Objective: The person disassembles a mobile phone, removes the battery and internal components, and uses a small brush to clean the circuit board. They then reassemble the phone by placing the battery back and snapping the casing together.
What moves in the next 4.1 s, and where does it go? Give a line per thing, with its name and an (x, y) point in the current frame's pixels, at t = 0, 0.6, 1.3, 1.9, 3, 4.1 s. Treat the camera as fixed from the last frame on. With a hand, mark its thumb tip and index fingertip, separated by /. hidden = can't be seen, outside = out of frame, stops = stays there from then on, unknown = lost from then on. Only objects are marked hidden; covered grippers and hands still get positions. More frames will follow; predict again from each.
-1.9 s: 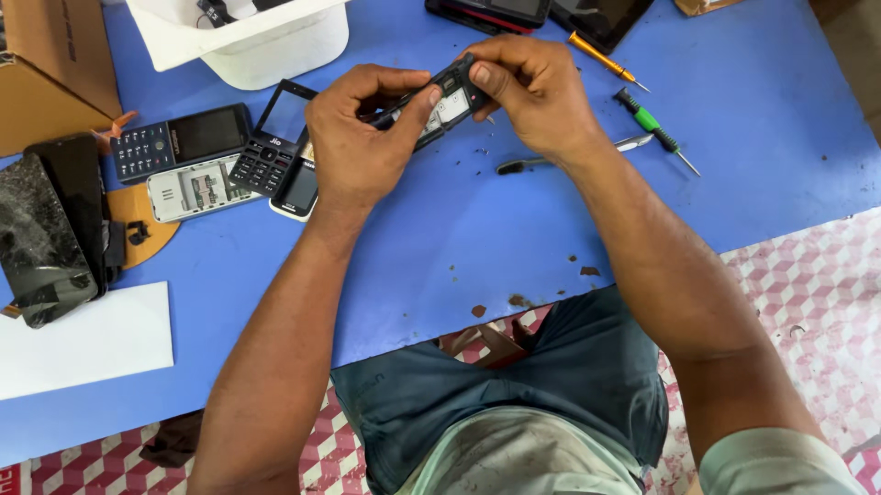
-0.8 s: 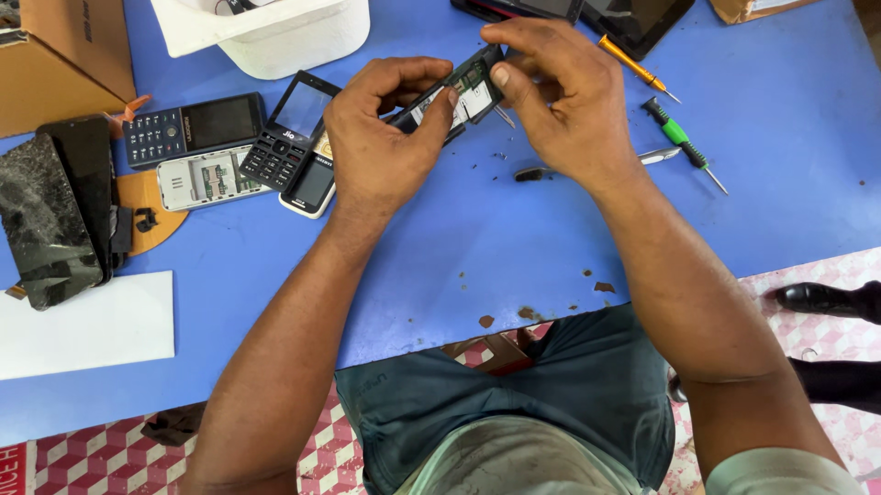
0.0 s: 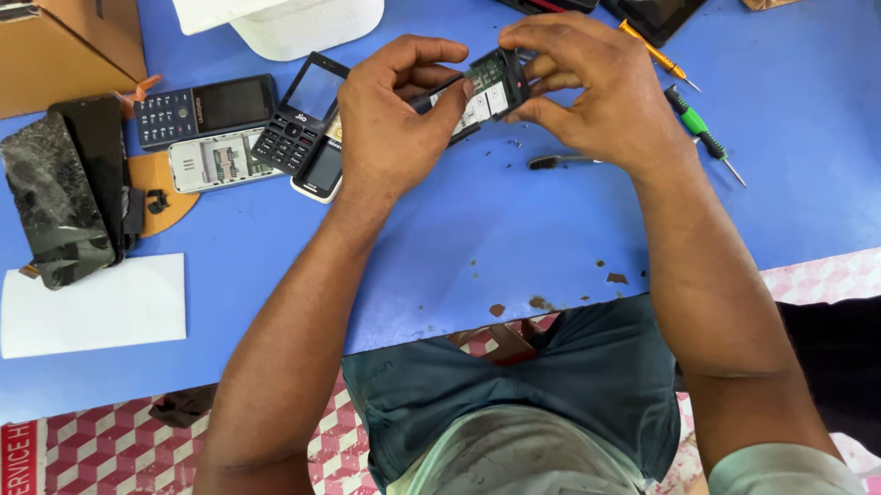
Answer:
black phone body with circuit board: (471, 99) (461, 113) (471, 104) (445, 117) (451, 121) (470, 60)
left hand: (464, 88)/(458, 53) (465, 86)/(456, 59) (479, 89)/(470, 68) (449, 86)/(449, 71) (452, 93)/(438, 66) (458, 93)/(429, 10)
right hand: (513, 120)/(510, 38) (494, 134)/(499, 69) (509, 83)/(504, 62) (462, 123)/(470, 130) (457, 154)/(462, 77) (490, 73)/(490, 51)

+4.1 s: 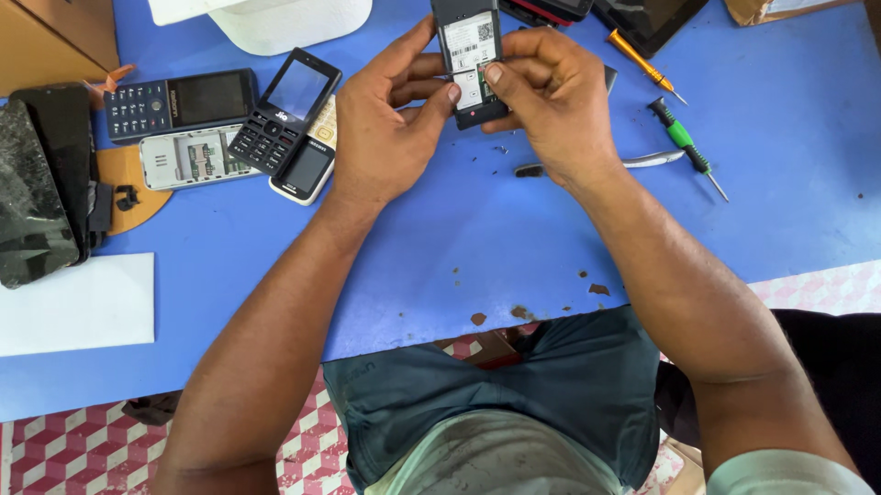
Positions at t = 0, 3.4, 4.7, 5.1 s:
black phone body with circuit board: (471, 58) hidden (418, 66) (362, 75)
black front casing with keypad: (285, 111) (424, 115) (550, 12) (475, 19)
right hand: (490, 72)/(491, 49) (458, 112)/(441, 83) (567, 2)/outside (528, 11)/outside

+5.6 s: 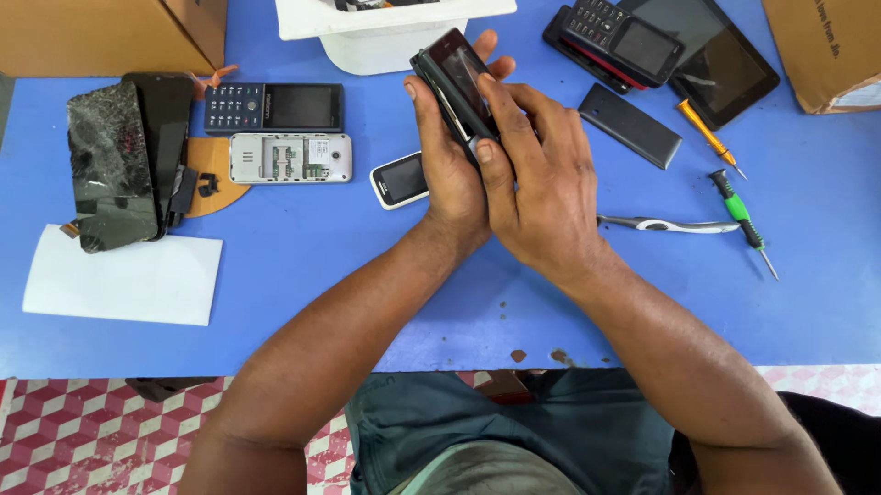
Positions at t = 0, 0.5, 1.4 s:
black phone body with circuit board: (443, 99) (429, 97) (488, 211)
black front casing with keypad: (471, 88) (531, 88) (530, 282)
gray and white toothbrush: (652, 224) (652, 224) (651, 247)
left hand: (403, 86)/(484, 45) (453, 78)/(469, 50) (535, 265)/(527, 211)
right hand: (487, 140)/(494, 81) (595, 80)/(531, 66) (632, 254)/(653, 235)

